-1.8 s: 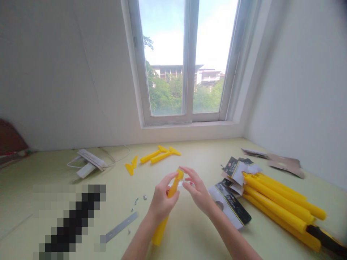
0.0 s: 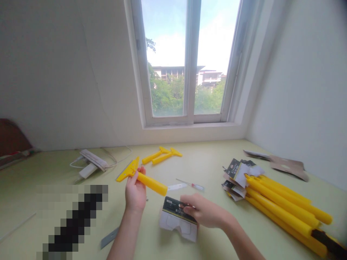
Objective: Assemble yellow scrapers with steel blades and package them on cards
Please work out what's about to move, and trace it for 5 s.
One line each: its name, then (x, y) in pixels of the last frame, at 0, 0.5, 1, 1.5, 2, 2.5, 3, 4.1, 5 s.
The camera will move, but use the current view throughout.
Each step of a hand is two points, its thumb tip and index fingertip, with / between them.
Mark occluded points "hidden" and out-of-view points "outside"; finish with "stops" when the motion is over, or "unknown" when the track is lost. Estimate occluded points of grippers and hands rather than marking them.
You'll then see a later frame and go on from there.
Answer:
yellow scraper with fitted blade: (145, 181) (147, 179) (157, 181) (163, 181) (159, 180) (161, 179) (163, 179) (165, 180) (181, 164)
black and white packaging card: (179, 218) (187, 194) (187, 203) (182, 191) (177, 190) (181, 186) (183, 189) (180, 195) (187, 183)
left hand: (139, 173)/(138, 168) (140, 174)/(140, 166) (149, 175)/(146, 168) (158, 176)/(157, 171) (153, 175)/(151, 169) (156, 175)/(152, 169) (160, 176)/(156, 170) (160, 176)/(157, 169) (183, 186)/(183, 180)
right hand: (189, 210)/(189, 216) (195, 196)/(191, 193) (189, 199)/(179, 196) (188, 184)/(177, 184) (184, 186)/(172, 185) (188, 186)/(183, 183) (188, 183)/(182, 178) (185, 188)/(182, 188) (193, 180)/(189, 176)

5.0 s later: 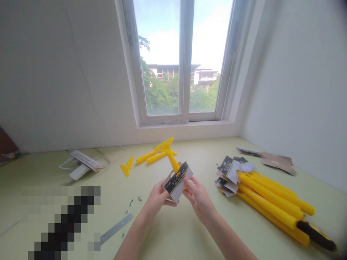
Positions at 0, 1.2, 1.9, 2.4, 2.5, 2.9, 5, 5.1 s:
yellow scraper with fitted blade: (173, 162) (165, 187) (171, 198) (171, 195) (171, 195) (174, 186) (262, 183) (262, 183)
black and white packaging card: (178, 181) (150, 162) (163, 167) (160, 168) (159, 167) (159, 171) (234, 166) (234, 166)
left hand: (176, 185)/(176, 178) (135, 171)/(143, 165) (159, 175)/(159, 167) (155, 174)/(155, 168) (155, 174)/(155, 170) (155, 176)/(154, 172) unknown
right hand: (185, 179)/(182, 174) (175, 211)/(170, 194) (168, 213)/(166, 200) (169, 204)/(169, 201) (169, 203)/(169, 201) (178, 194)/(178, 196) (157, 169)/(149, 157) (155, 167)/(148, 155)

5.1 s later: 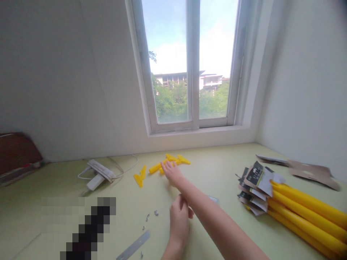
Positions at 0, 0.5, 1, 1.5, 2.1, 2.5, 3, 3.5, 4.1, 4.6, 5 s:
yellow T-shaped scraper handle: (174, 163) (179, 169) (176, 227) (176, 228) (176, 228) (179, 230) (181, 232) (185, 233) (189, 234) (190, 234) (193, 245)
short steel blade: (189, 200) (189, 200) (189, 200) (189, 200) (187, 207) (188, 207) (193, 195) (194, 188) (189, 196) (196, 194) (211, 201)
left hand: (188, 198)/(192, 203) (181, 192)/(187, 195) (173, 190)/(177, 193) (166, 194)/(169, 196) (166, 189)/(168, 190) (168, 189)/(171, 192) (174, 191)/(177, 193) (185, 197)/(185, 197) (185, 192)/(186, 196) (185, 193)/(188, 198) (194, 203)/(201, 209)
right hand: (168, 177)/(161, 165) (181, 174)/(178, 168) (205, 215)/(198, 211) (192, 201)/(188, 201) (198, 209)/(193, 211) (197, 207)/(190, 209) (200, 196)/(194, 194) (199, 192)/(197, 185) (195, 196)/(194, 193) (198, 198)/(195, 189) (204, 187)/(201, 193)

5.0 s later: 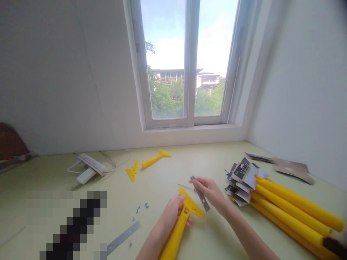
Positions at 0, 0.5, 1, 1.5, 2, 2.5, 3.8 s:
yellow T-shaped scraper handle: (178, 232) (179, 232) (176, 229) (177, 230) (179, 230) (182, 229) (187, 228)
short steel blade: (200, 193) (195, 203) (185, 193) (186, 195) (179, 189) stops
left hand: (184, 195)/(191, 201) (189, 199)/(192, 198) (180, 190)/(183, 195) (180, 189)/(182, 193) (175, 188)/(176, 187) (172, 187)/(176, 188) (179, 190)/(183, 191)
right hand: (193, 181)/(191, 186) (185, 190)/(186, 191) (189, 196)/(188, 197) (189, 198)/(190, 198) (190, 196)/(190, 199) (189, 194)/(192, 196) (190, 191)/(191, 193)

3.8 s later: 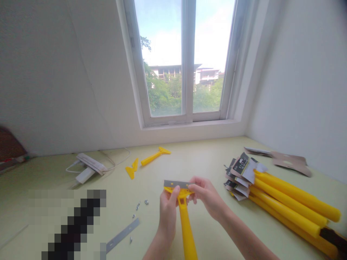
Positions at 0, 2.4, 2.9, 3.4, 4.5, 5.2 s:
yellow T-shaped scraper handle: (186, 224) hidden hidden hidden (178, 230) (177, 230)
small yellow clamp plate: (130, 172) (130, 172) (129, 179) (161, 172) (181, 188) (180, 189)
right hand: (189, 187)/(190, 189) (126, 183)/(128, 177) (132, 182)/(129, 179) (165, 176)/(165, 165) (184, 185)/(184, 189) (183, 187)/(183, 190)

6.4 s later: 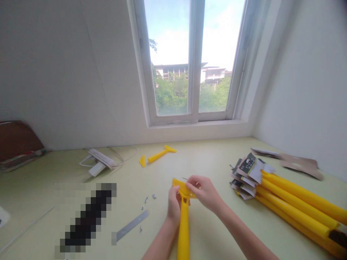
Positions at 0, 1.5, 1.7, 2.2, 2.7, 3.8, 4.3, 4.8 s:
yellow T-shaped scraper handle: (184, 222) (184, 222) (184, 222) (187, 222) (184, 221) (186, 219) (183, 217) (178, 218)
short steel blade: hidden (182, 183) (183, 182) (187, 181) (192, 185) (194, 181) (189, 180) (183, 180)
small yellow clamp plate: (184, 187) (183, 188) (184, 188) (190, 189) (190, 188) (179, 182) (173, 188) (171, 180)
left hand: (179, 185)/(183, 189) (183, 182)/(185, 188) (183, 183)/(186, 187) (191, 185)/(192, 187) (190, 182)/(184, 179) (185, 181)/(176, 171) (174, 175)/(178, 178) (177, 176)/(180, 180)
right hand: (189, 184)/(187, 190) (188, 184)/(186, 187) (188, 184)/(185, 187) (194, 182)/(190, 183) (194, 187)/(191, 187) (196, 183)/(194, 184) (193, 182)/(189, 180) (190, 183)/(191, 188)

